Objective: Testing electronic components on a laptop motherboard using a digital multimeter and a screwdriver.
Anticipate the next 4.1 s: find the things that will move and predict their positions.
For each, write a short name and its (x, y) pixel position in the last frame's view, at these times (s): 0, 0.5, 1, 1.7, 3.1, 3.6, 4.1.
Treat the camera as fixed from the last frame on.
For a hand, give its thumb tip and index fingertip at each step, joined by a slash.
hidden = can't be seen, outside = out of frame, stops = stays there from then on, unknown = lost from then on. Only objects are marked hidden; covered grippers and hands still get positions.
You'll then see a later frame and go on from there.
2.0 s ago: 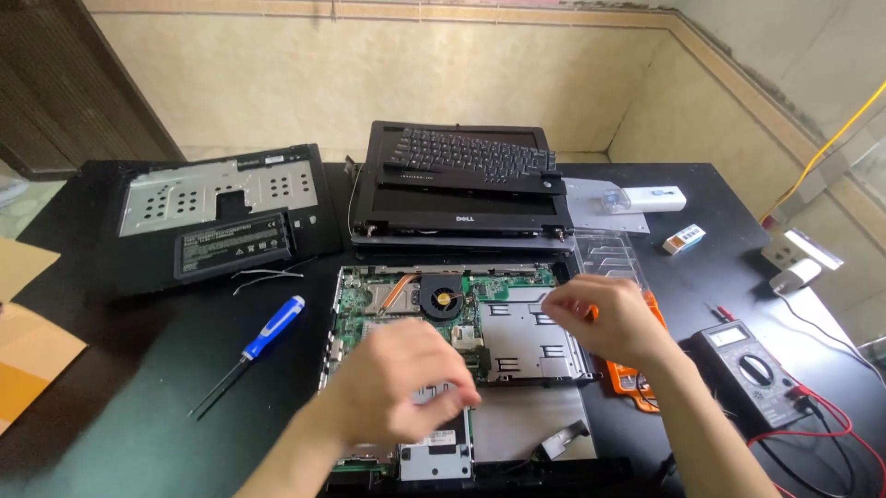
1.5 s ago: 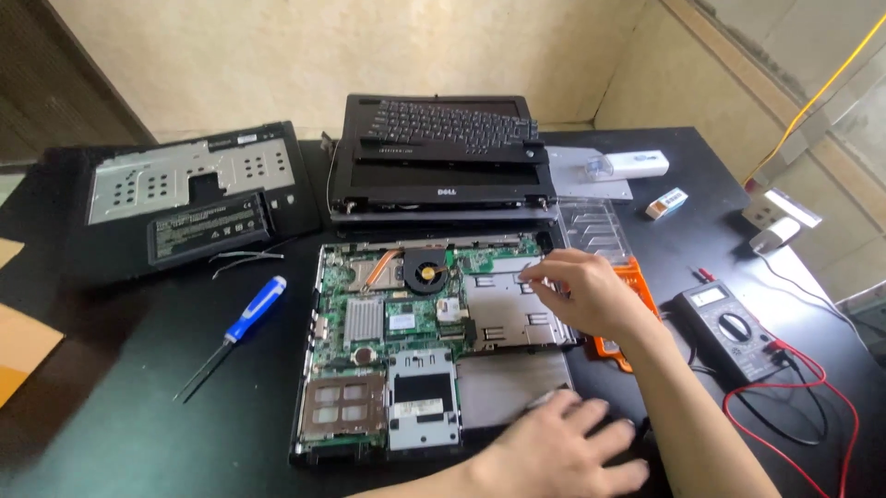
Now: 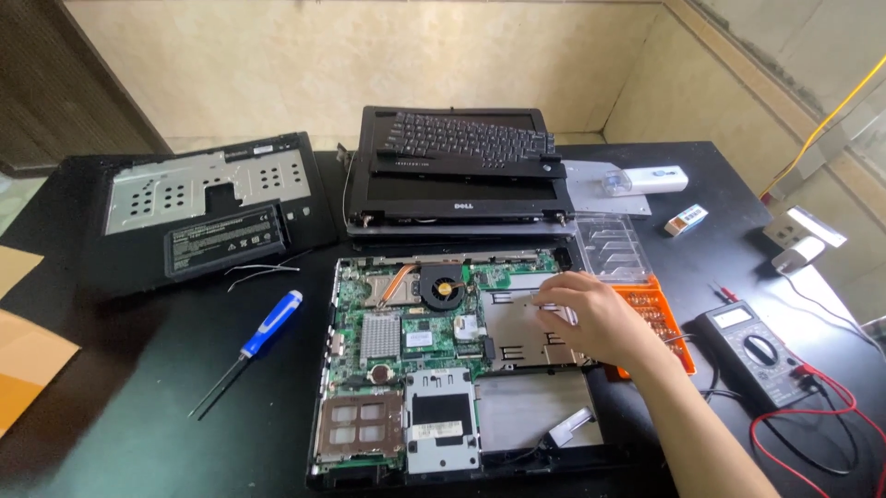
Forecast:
blue-handled screwdriver: (253, 347) (253, 347) (253, 347) (279, 315) hidden (288, 309) (291, 310)

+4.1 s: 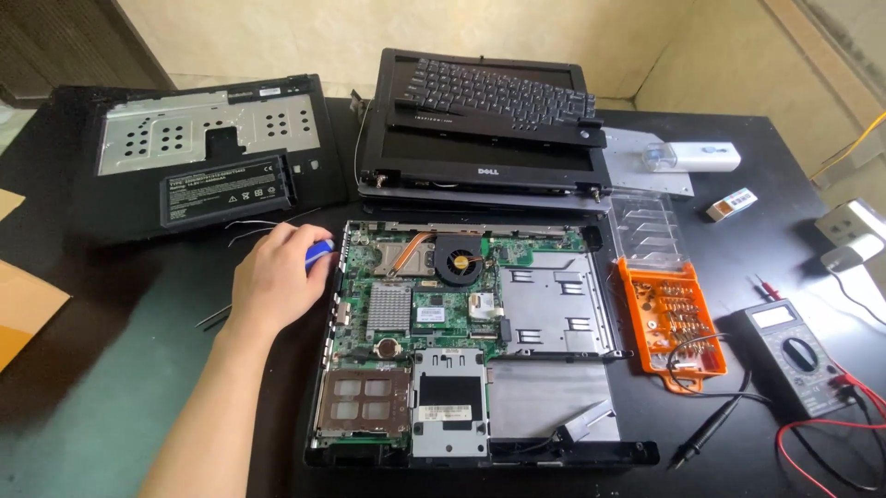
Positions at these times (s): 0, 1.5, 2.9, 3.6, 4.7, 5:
blue-handled screwdriver: (293, 270) (252, 226) (329, 254) (283, 275) (275, 277) (271, 271)
left hand: (324, 259)/(323, 239) (180, 201)/(190, 204) (289, 218)/(294, 228) (260, 222)/(251, 215) (266, 233)/(243, 222) (254, 226)/(236, 217)

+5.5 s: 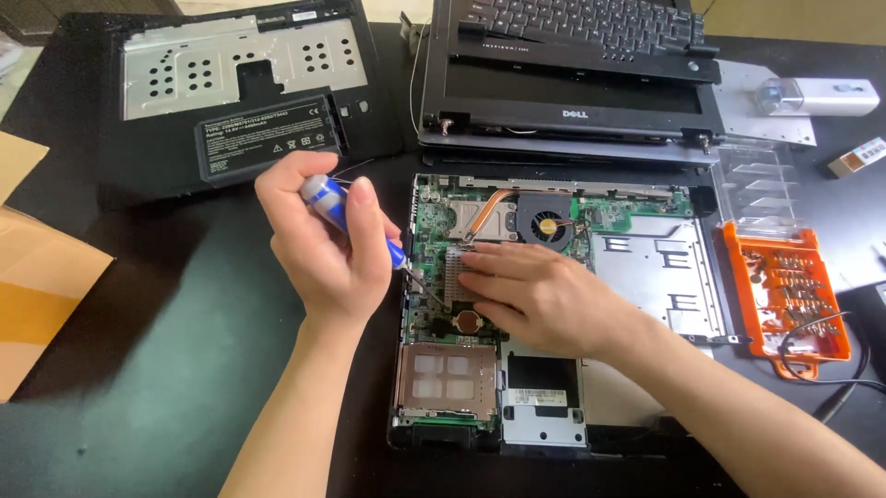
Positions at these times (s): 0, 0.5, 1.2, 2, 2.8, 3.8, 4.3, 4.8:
blue-handled screwdriver: (379, 243) (388, 256) (391, 267) (387, 259) (390, 261) (391, 266) stops
small black and silver laptop speaker: hidden (700, 420) (700, 420) (700, 420) (712, 437) hidden hidden hidden
left hand: (362, 187)/(334, 171) (402, 191)/(385, 184) (426, 234)/(405, 209) (419, 235)/(397, 190) (425, 235)/(410, 201) stops
right hand: (481, 303)/(464, 276) (729, 271)/(775, 227) (743, 276)/(802, 219) (691, 243)/(707, 199) (720, 461)/(694, 428) (750, 493)/(732, 472) (777, 490)/(738, 471) (750, 495)/(727, 478)

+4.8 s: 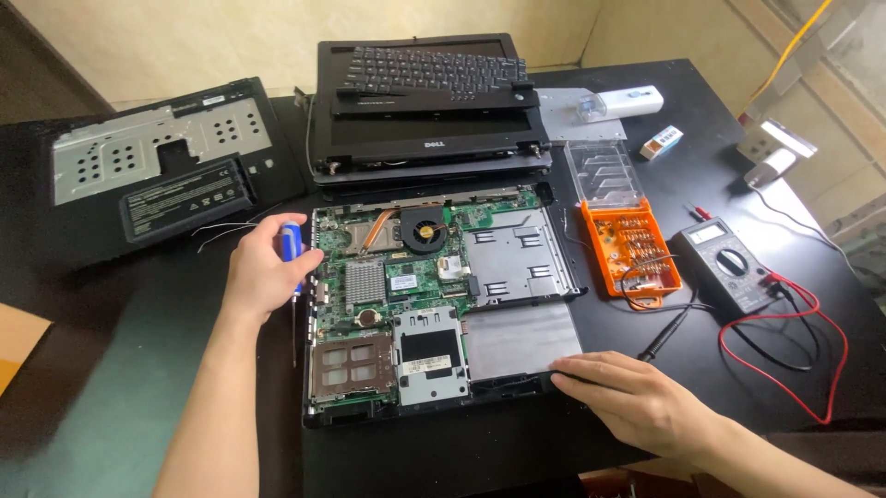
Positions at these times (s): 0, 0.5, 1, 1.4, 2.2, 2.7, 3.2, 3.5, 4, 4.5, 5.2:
blue-handled screwdriver: (293, 281) (297, 280) (294, 280) (295, 276) (275, 257) (275, 256) (277, 257) (265, 292) stops
black digital multimeter: (728, 267) (728, 267) (728, 267) (728, 267) (728, 267) (728, 267) (748, 252) (822, 224) (845, 265) outside (528, 314)
black test probe: (663, 336) (663, 336) (663, 336) (663, 336) (663, 336) (663, 336) (663, 336) (663, 336) hidden hidden (299, 198)
red test probe: (702, 213) (702, 213) (702, 213) (702, 213) (702, 213) (702, 213) (690, 245) (742, 176) (758, 164) (819, 203) (529, 237)
left hand: (319, 252)/(306, 225) (316, 257)/(298, 225) (322, 251)/(301, 224) (308, 224)/(296, 220) (300, 244)/(282, 228) (296, 244)/(283, 230) (298, 244)/(283, 231) (307, 227)/(261, 190) (618, 317)/(618, 330) (633, 238)/(613, 228) (213, 172)/(316, 181)
right hand: (578, 393)/(556, 382) (553, 264)/(545, 249) (543, 202)/(534, 177) (544, 202)/(535, 178) (555, 195)/(551, 165) (702, 295)/(749, 215) (711, 269)/(759, 258) (789, 244)/(773, 199) (852, 304)/(792, 232) outside/(871, 304) (525, 283)/(521, 291)

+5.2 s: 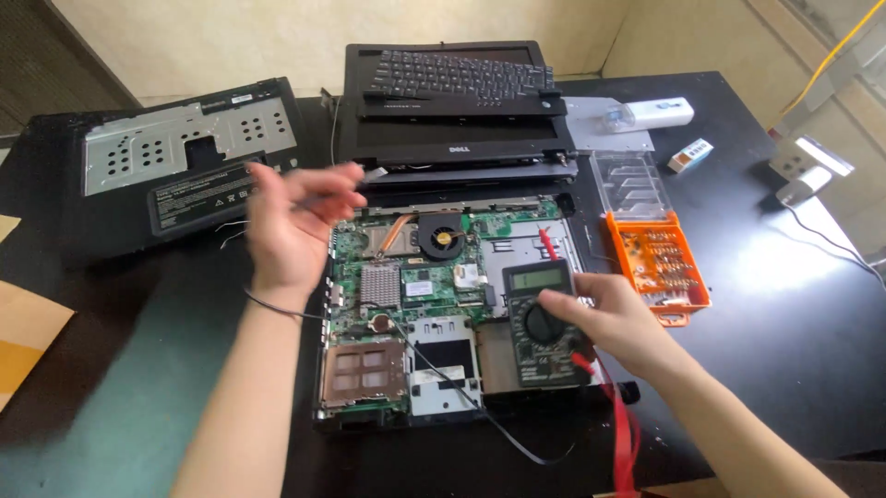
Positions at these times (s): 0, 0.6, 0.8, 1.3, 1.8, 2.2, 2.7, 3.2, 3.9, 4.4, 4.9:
black digital multimeter: (545, 325) (509, 328) stops
black test probe: (321, 198) (407, 223) (417, 204) (451, 180) (454, 191) (459, 205) (460, 206) (459, 202) (460, 208) (463, 210) (444, 225)
red test probe: (550, 246) (607, 187) (560, 181) (544, 187) (547, 210) (543, 211) (542, 213) (535, 216) (533, 219) (536, 217) (530, 221)
left hand: (237, 169)/(337, 181) (423, 225)/(431, 212) (444, 205)/(448, 198) (466, 180)/(473, 176) (464, 190)/(471, 187) (477, 207)/(482, 204) (476, 213)/(482, 207) (477, 206)/(484, 202) (476, 210)/(483, 208) (481, 214)/(485, 212) (459, 226)/(470, 224)
right hand: (544, 293)/(540, 302) (580, 259)/(590, 243) (628, 163)/(558, 199) (540, 172)/(524, 174) (523, 206)/(535, 213) (522, 210)/(529, 212) (520, 213)/(528, 214) (512, 226)/(518, 219) stops

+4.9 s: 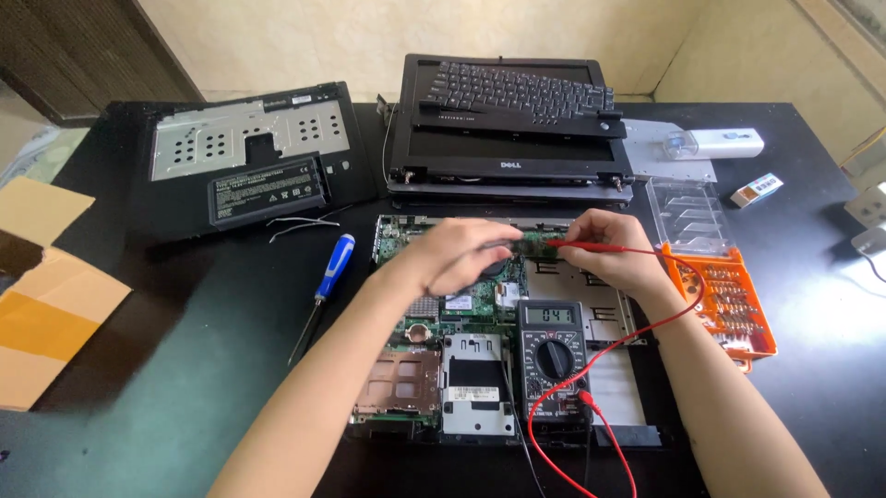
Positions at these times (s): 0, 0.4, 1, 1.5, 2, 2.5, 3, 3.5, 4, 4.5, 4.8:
black test probe: (496, 243) (478, 255) (484, 258) (481, 263) stops
red test probe: (583, 246) (564, 250) (559, 245) stops
left hand: (510, 246)/(521, 244) (488, 254)/(500, 253) (494, 256)/(507, 254) (498, 261)/(510, 255) (494, 262)/(508, 256) stops
right hand: (560, 254)/(565, 244) (560, 249)/(552, 245) (555, 242)/(542, 255) stops

